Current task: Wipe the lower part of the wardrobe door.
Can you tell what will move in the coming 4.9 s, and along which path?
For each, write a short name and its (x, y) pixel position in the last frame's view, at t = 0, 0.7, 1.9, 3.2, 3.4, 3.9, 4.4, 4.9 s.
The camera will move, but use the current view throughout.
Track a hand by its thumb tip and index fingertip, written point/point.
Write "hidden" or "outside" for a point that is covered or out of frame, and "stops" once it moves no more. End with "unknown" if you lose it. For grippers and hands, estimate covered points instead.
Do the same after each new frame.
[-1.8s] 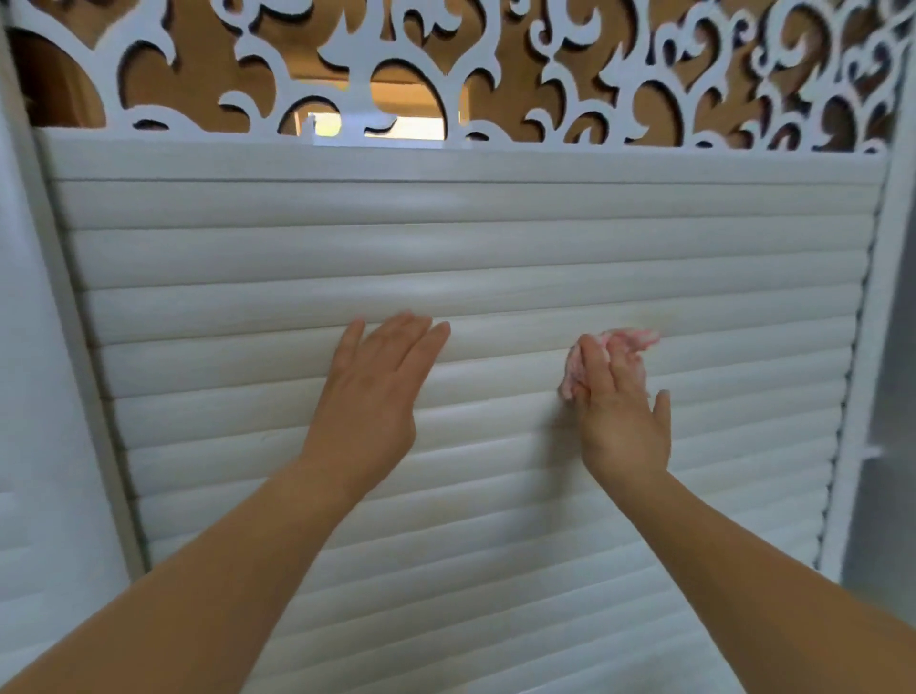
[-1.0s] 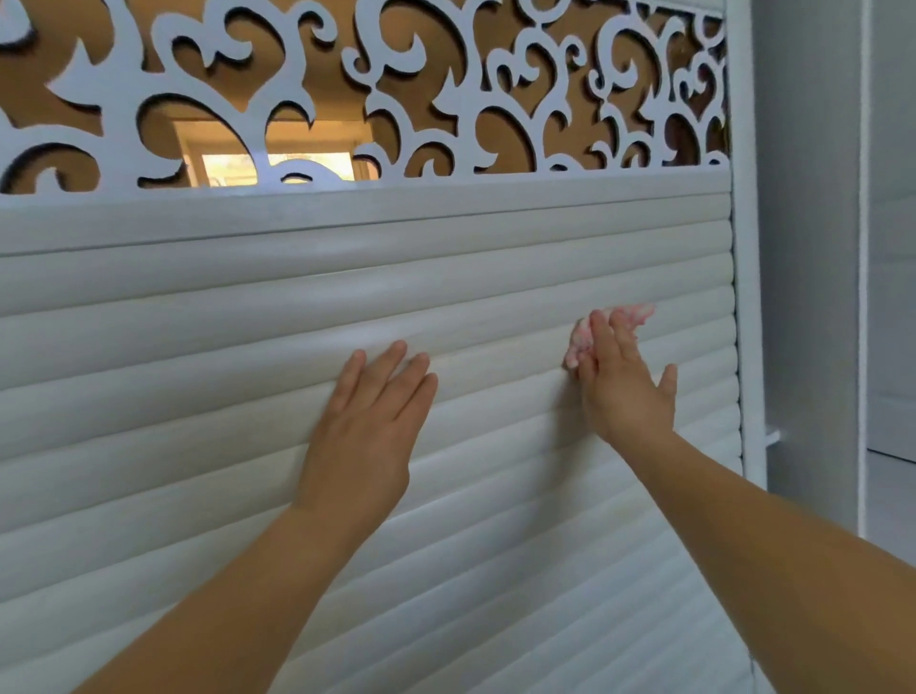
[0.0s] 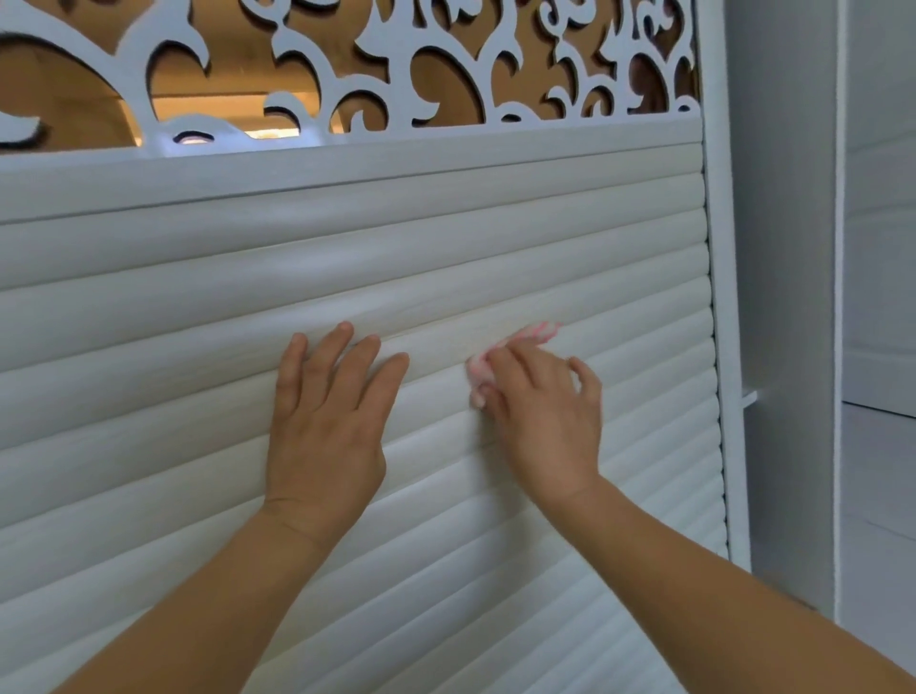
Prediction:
pink and white cloth: (501, 358) (618, 318) (652, 241) (527, 399) (593, 376) (688, 377) (573, 452) (518, 481)
left hand: (339, 399)/(381, 353) (463, 380)/(485, 332) (497, 369)/(500, 308) (472, 512)/(471, 431) (477, 513)/(470, 431) (478, 513)/(472, 433) (482, 571)/(466, 469) (426, 663)/(415, 550)
right hand: (493, 391)/(492, 370) (613, 334)/(605, 315) (621, 266)/(630, 221) (524, 454)/(503, 414) (582, 427)/(570, 381) (668, 385)/(685, 356) (569, 493)/(559, 446) (515, 505)/(502, 476)

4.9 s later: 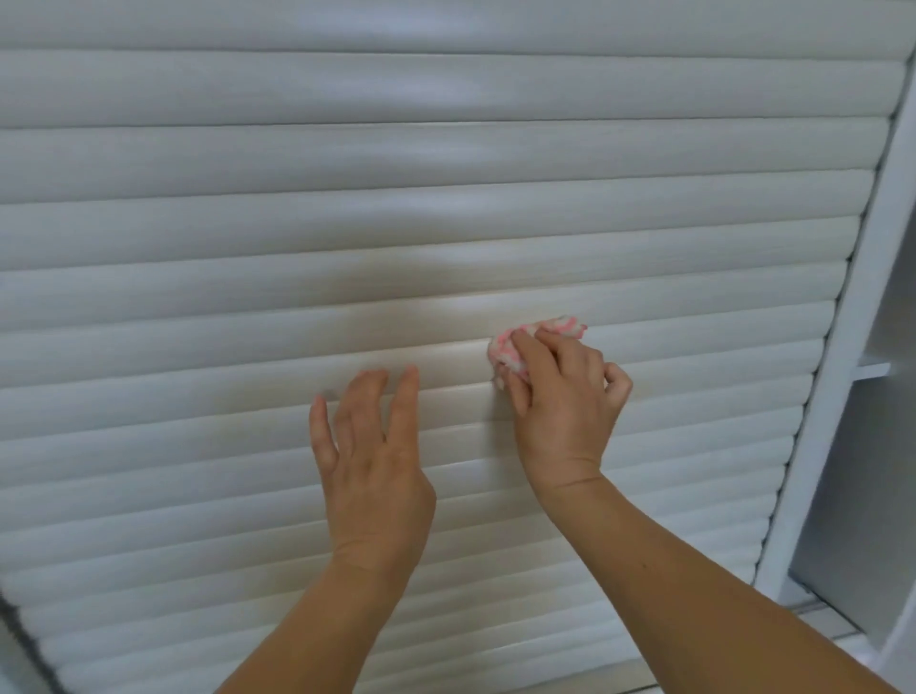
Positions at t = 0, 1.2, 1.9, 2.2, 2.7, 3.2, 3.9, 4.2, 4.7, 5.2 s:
pink and white cloth: (525, 345) (241, 374) (363, 370) (304, 369) (299, 339) (273, 431) (206, 429) (29, 459) (232, 469) (177, 485)
left hand: (374, 460)/(395, 368) (221, 576)/(175, 489) (202, 576)/(160, 491) (210, 574)/(170, 491) (225, 568)/(186, 488) (202, 569)/(162, 486) (137, 594)/(139, 497) (138, 623)/(188, 536) (142, 628)/(180, 531) (170, 634)/(174, 534)
right hand: (513, 365)/(512, 338) (227, 389)/(239, 377) (345, 400)/(364, 359) (287, 397)/(308, 365) (292, 346)/(291, 317) (270, 444)/(282, 414) (199, 424)/(196, 411) (1, 446)/(27, 431) (222, 472)/(232, 444) (174, 486)/(181, 467)

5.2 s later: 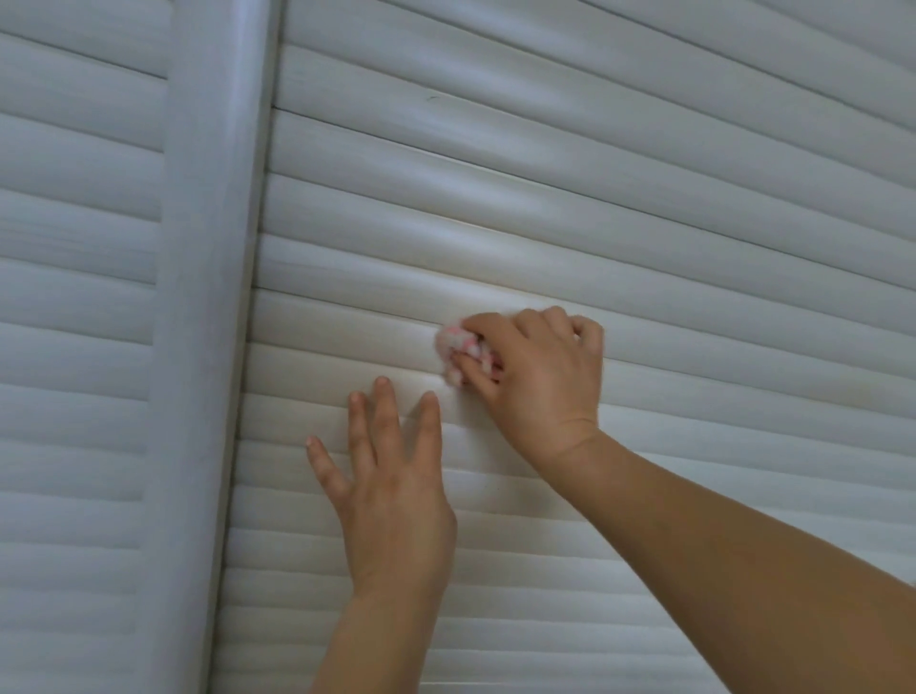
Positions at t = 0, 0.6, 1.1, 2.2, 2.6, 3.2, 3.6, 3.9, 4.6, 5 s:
pink and white cloth: (464, 352) (614, 361) (449, 368) (483, 476) (527, 497) (519, 526) (526, 539) (457, 530) (421, 535) (542, 547)
left hand: (395, 511)/(417, 410) (408, 470)/(437, 364) (344, 509)/(380, 394) (403, 530)/(384, 426) (418, 540)/(411, 438) (392, 545)/(393, 445) (392, 540)/(375, 449) (393, 540)/(377, 452) (390, 535)/(375, 455) (338, 557)/(367, 463)
right hand: (466, 350)/(470, 336) (615, 355)/(622, 337) (452, 393)/(425, 369) (500, 468)/(484, 462) (525, 501)/(519, 487) (510, 530)/(504, 520) (511, 520)/(515, 515) (445, 512)/(449, 510) (443, 535)/(429, 517) (555, 551)/(536, 537)

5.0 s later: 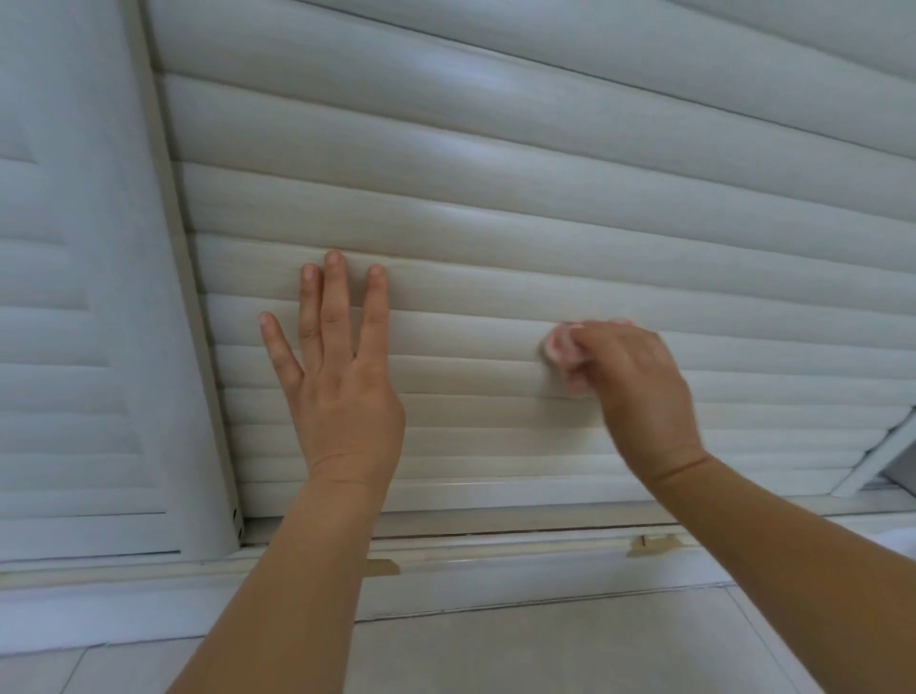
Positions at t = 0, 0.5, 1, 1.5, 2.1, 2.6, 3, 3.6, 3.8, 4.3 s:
pink and white cloth: (570, 353) (422, 370) (499, 385) (404, 423) (548, 413) (650, 423) (628, 420) (769, 417) (714, 416) (772, 388)
left hand: (345, 373)/(362, 263) (321, 361)/(344, 274) (291, 365)/(333, 279) (310, 380)/(349, 310) (434, 397)/(470, 332) (491, 428)/(528, 364) (611, 449)/(633, 384) (597, 470)/(644, 375) (602, 459)/(634, 367) (608, 437)/(636, 351)
right hand: (584, 356)/(563, 343) (423, 378)/(416, 365) (496, 392)/(490, 397) (386, 456)/(378, 451) (545, 431)/(535, 424) (647, 421)/(649, 426) (624, 420)/(623, 405) (790, 418)/(770, 403) (721, 408)/(717, 402) (777, 391)/(792, 379)

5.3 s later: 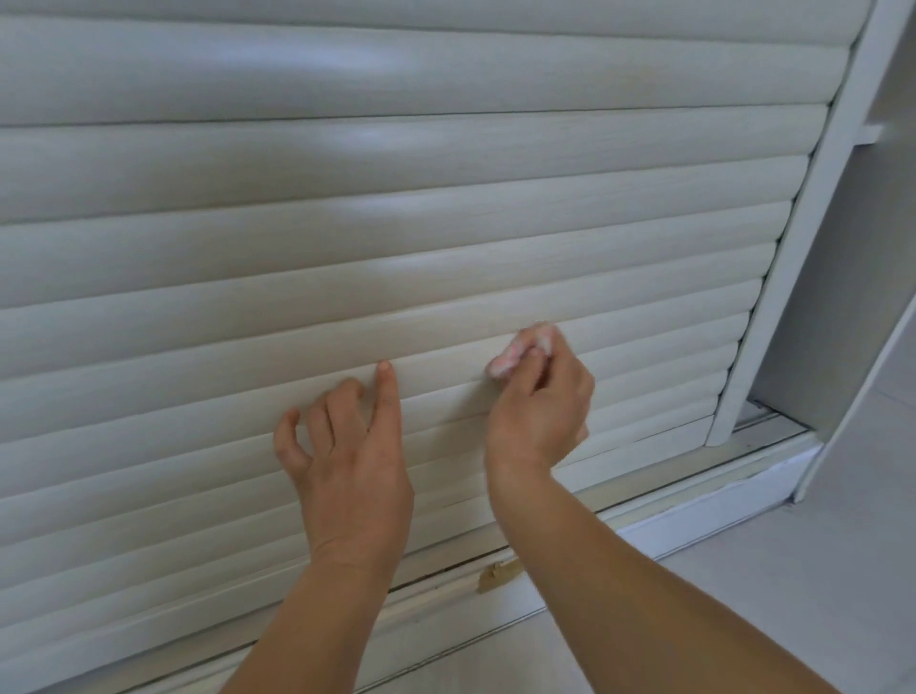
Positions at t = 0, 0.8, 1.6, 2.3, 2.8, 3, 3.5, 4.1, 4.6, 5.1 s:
pink and white cloth: (521, 352) (548, 304) (557, 297) (576, 250) (747, 244) (724, 257) (682, 282) (569, 403) (685, 369) (659, 255)
left hand: (353, 464)/(369, 375) (407, 427)/(425, 338) (456, 384)/(475, 285) (487, 330)/(499, 254) (507, 335)/(533, 253) (513, 324)/(535, 253) (524, 318)/(531, 258) (521, 393)/(527, 348) (516, 413)/(546, 339) (532, 353)/(538, 305)
right hand: (543, 353)/(522, 343) (566, 293)/(558, 279) (568, 291)/(555, 281) (574, 278)/(580, 213) (758, 249)/(779, 215) (733, 261)/(748, 239) (689, 285)/(691, 253) (586, 386)/(590, 386) (679, 389)/(681, 377) (675, 256)/(685, 234)

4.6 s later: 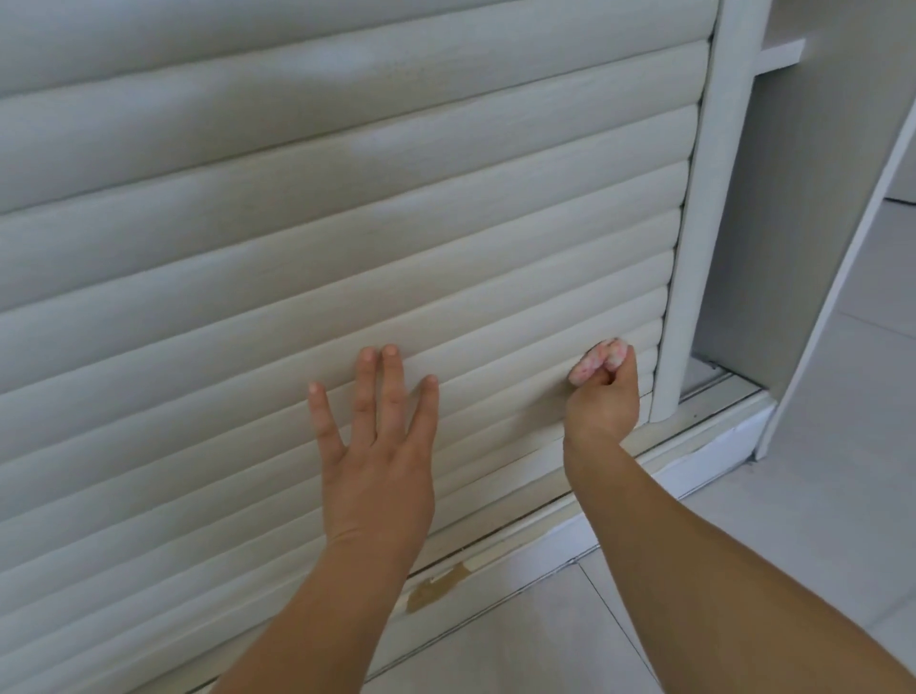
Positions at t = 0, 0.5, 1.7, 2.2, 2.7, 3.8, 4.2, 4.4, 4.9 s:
pink and white cloth: (598, 361) (526, 257) (316, 162) (403, 153) (492, 120) (483, 69) (326, 79) (398, 61) (445, 31)
left hand: (385, 458)/(419, 367) (362, 412)/(389, 341) (205, 319)/(247, 294) (199, 304)/(244, 282) (200, 291)/(239, 259) (196, 282)/(241, 273) (201, 285)/(248, 273) (205, 291)/(242, 272) (210, 287)/(251, 270)
right hand: (596, 382)/(593, 371) (543, 256)/(550, 229) (329, 169)/(316, 144) (417, 162)/(402, 132) (511, 117)/(486, 94) (506, 43)/(495, 21) (329, 118)/(320, 66) (413, 78)/(392, 56) (470, 28)/outside

